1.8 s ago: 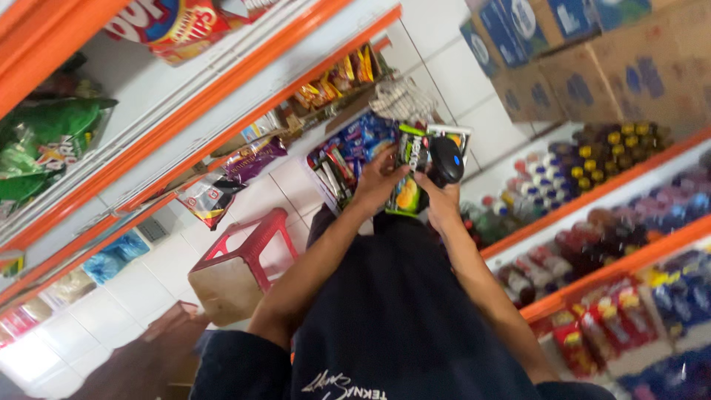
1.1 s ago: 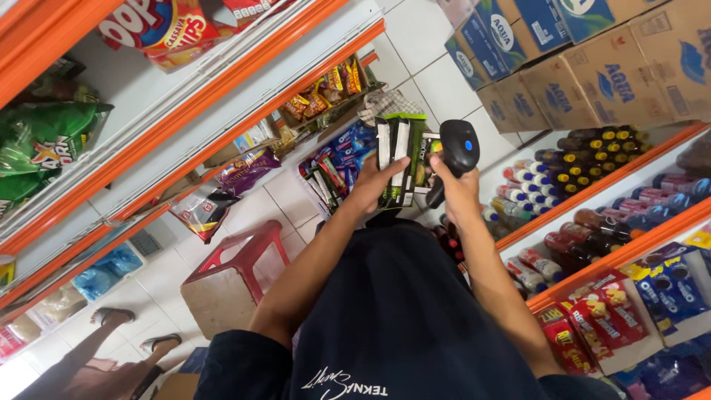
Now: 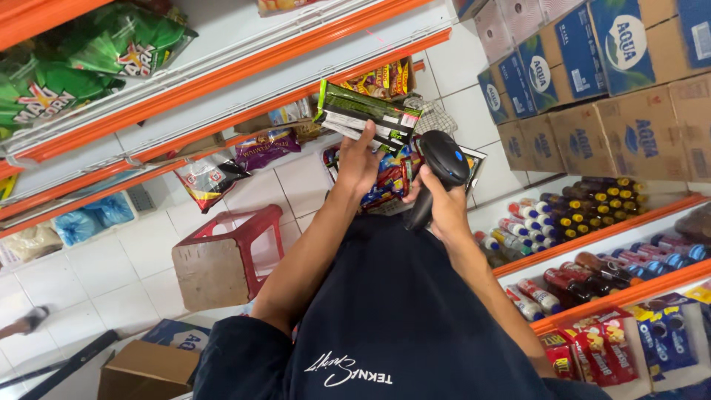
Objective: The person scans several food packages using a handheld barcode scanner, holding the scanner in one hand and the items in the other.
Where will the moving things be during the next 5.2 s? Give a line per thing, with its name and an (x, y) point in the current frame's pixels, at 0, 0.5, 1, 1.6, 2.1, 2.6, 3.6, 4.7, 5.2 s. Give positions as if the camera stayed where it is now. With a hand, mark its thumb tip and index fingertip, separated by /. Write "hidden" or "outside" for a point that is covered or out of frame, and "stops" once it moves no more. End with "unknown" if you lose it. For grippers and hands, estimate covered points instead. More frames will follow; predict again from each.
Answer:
black handheld barcode scanner: (442, 162) (429, 164) (410, 170) (447, 148) (449, 171) (477, 183) (485, 189) (477, 196) (472, 198)
bunch of green-black Nextar packs: (368, 117) (351, 121) (344, 122) (386, 151) (405, 162) (398, 184) (417, 178) (445, 179) (448, 180)
Nextar cardboard display box: (467, 170) (467, 170) (467, 170) (467, 170) (467, 170) (467, 170) (458, 174) (450, 177) (448, 179)
left hand: (370, 126)/(367, 116) (351, 125)/(356, 118) (345, 125)/(349, 120) (385, 155)/(382, 139) (411, 173)/(399, 152) (400, 171)/(399, 173) (427, 179)/(417, 179) (442, 192)/(442, 184) (433, 185)/(431, 167)
right hand: (423, 169)/(420, 164) (412, 174)/(408, 165) (394, 182)/(393, 176) (411, 170)/(423, 157) (420, 185)/(436, 166) (462, 193)/(481, 191) (464, 192)/(483, 192) (462, 200)/(471, 197) (459, 204)/(471, 202)

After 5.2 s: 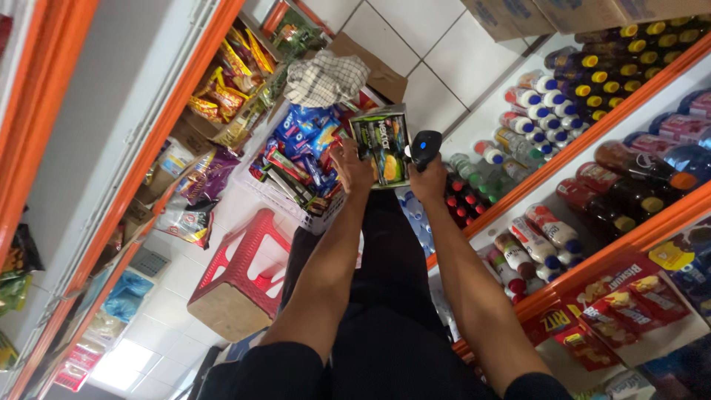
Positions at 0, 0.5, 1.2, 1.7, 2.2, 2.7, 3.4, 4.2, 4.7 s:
black handheld barcode scanner: (424, 149) (428, 140) (427, 138) (436, 135) (434, 133) (435, 124) (439, 133) (342, 191) (343, 193)
bunch of green-black Nextar packs: (382, 147) (390, 138) (387, 131) stops
Nextar cardboard display box: (382, 146) (389, 138) (387, 132) (391, 130) (390, 131) (389, 126) (392, 129) stops
left hand: (368, 160)/(353, 143) (369, 143)/(358, 146) (394, 143)/(377, 122) (395, 136)/(387, 114) (375, 149)/(364, 127) (369, 153)/(363, 136) (384, 167)/(373, 149) (302, 197)/(288, 188) (306, 183)/(277, 182)
right hand: (411, 165)/(425, 154) (408, 149)/(427, 140) (405, 146)/(425, 139) (417, 148)/(429, 138) (416, 148)/(431, 135) (418, 139)/(433, 127) (423, 150)/(439, 140) (337, 205)/(343, 200) (336, 205)/(340, 200)

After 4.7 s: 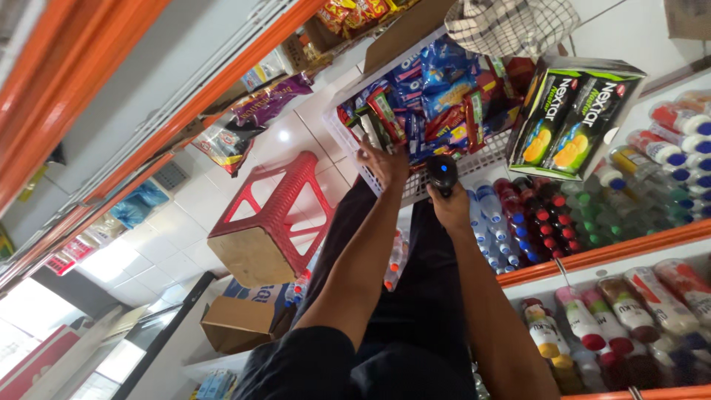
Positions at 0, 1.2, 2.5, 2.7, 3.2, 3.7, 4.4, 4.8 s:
black handheld barcode scanner: (442, 173) (528, 199) (562, 257) (583, 267) (616, 273) (607, 303) (654, 304) (685, 285)
bunch of green-black Nextar packs: (372, 131) (490, 223) (467, 319) (457, 304) (431, 249) (412, 232) (443, 300) (471, 312)
left hand: (400, 147)/(366, 134) (482, 210)/(477, 169) (466, 252)/(458, 188) (473, 255)/(481, 223) (427, 216)/(438, 184) (388, 205)/(402, 170) (412, 240)/(429, 200) (451, 254)/(452, 214)
right hand: (429, 185)/(435, 180) (482, 223)/(499, 196) (501, 274)/(521, 238) (527, 281)/(529, 253) (556, 292)/(566, 262) (537, 315)/(551, 299) (541, 302)/(575, 294) (566, 293)/(609, 276)

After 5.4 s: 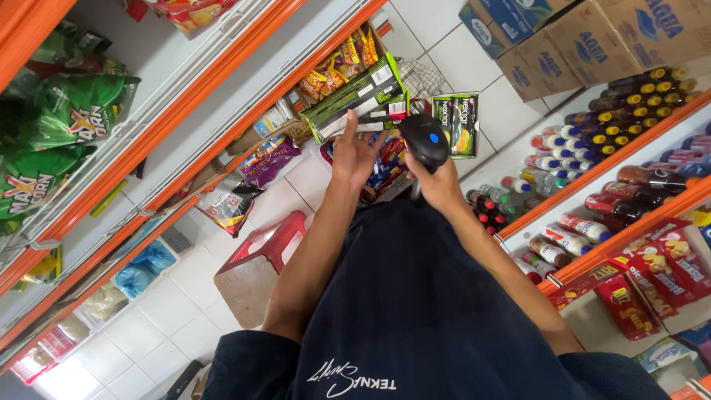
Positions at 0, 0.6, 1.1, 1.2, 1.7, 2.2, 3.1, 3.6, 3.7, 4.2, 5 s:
black handheld barcode scanner: (424, 142) (460, 128) (434, 151) (435, 148) (472, 140) (465, 116) (490, 134) (492, 129) (491, 128) (495, 134) (501, 133)
bunch of green-black Nextar packs: (355, 102) (378, 127) (391, 156) (395, 157) (424, 160) (384, 178) (448, 129) (457, 122) stops
Nextar cardboard display box: (455, 126) (455, 126) (455, 126) (455, 126) (455, 126) (455, 126) (464, 110) (464, 109) (464, 109) (459, 117) (458, 120)
left hand: (350, 114)/(359, 106) (371, 126)/(365, 119) (411, 149)/(389, 127) (414, 153)/(404, 138) (415, 159)/(414, 162) (392, 171)/(388, 165) (452, 139)/(439, 126) (464, 129)/(462, 105) (470, 132)/(458, 108) (464, 139)/(454, 130) (456, 143)/(456, 118)
right hand: (407, 157)/(408, 150) (439, 138)/(447, 130) (411, 172)/(419, 152) (415, 168)/(421, 152) (449, 156)/(463, 143) (455, 128)/(468, 120) (477, 145)/(492, 139) (480, 139)/(493, 132) (479, 139)/(492, 132) (481, 144)/(492, 138) (487, 139)/(500, 135)

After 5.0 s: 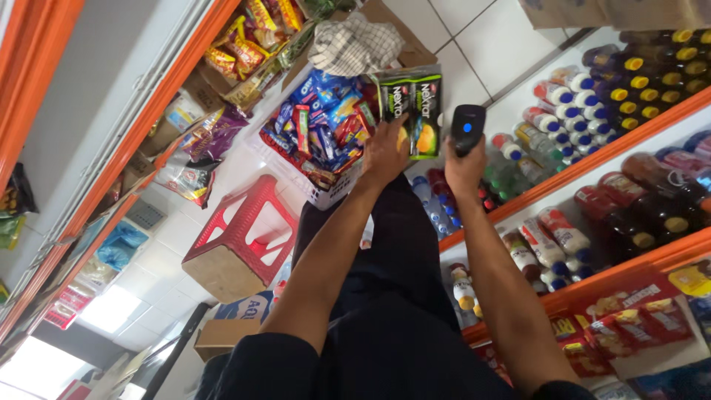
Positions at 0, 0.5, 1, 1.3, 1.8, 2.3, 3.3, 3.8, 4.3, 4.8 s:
black handheld barcode scanner: (467, 129) (410, 164) (382, 163) (383, 163) (376, 160) (374, 158) (396, 171) (437, 138) (396, 170) (357, 252)
bunch of green-black Nextar packs: (410, 113) (415, 114) (415, 114) (415, 114) (415, 114) (415, 114) (415, 114) (397, 118) (374, 146) (331, 221)
Nextar cardboard display box: (410, 110) (410, 110) (410, 110) (410, 110) (410, 110) (410, 110) (410, 110) (396, 117) (371, 148) (328, 226)
long red snack bar: (302, 130) (302, 130) (302, 130) (300, 123) (313, 125) (339, 120) (339, 120) (339, 120) hidden hidden
left hand: (408, 144)/(406, 112) (323, 185)/(322, 177) (323, 152)/(318, 138) (309, 144)/(296, 121) (320, 147)/(311, 137) (316, 135)/(305, 127) (349, 129)/(342, 114) (382, 133)/(372, 111) (348, 143)/(350, 140) (298, 199)/(300, 196)
right hand: (448, 138)/(465, 130) (392, 172)/(406, 165) (368, 170)/(372, 163) (369, 168)/(374, 163) (362, 167)/(369, 162) (361, 166)/(367, 159) (387, 171)/(409, 159) (423, 148)/(440, 140) (380, 169)/(396, 172) (336, 248)/(352, 247)

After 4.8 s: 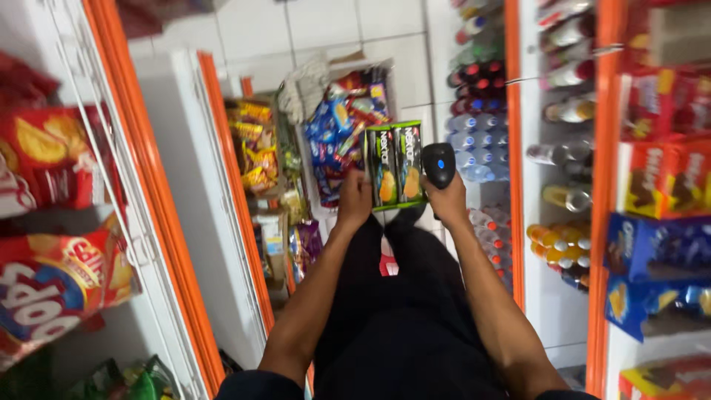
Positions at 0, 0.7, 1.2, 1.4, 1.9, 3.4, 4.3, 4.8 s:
black handheld barcode scanner: (439, 164) (503, 253) (524, 370) outside outside outside (502, 258) (412, 198)
bunch of green-black Nextar packs: (396, 166) (476, 229) (537, 336) (556, 368) (600, 393) outside outside hidden
Nextar cardboard display box: (394, 166) (475, 230) (537, 337) (555, 369) (596, 393) outside outside hidden
left hand: (364, 182)/(363, 180) (442, 220)/(441, 219) (510, 314)/(520, 301) (524, 341)/(537, 329) (569, 357)/(576, 346) (606, 376)/(644, 378) (498, 243)/(498, 239) (379, 219)/(372, 204)
right hand: (423, 179)/(433, 169) (476, 258)/(485, 252) (509, 354)/(516, 354) (526, 385)/(529, 384) outside outside (482, 256)/(490, 251) (399, 206)/(404, 204)

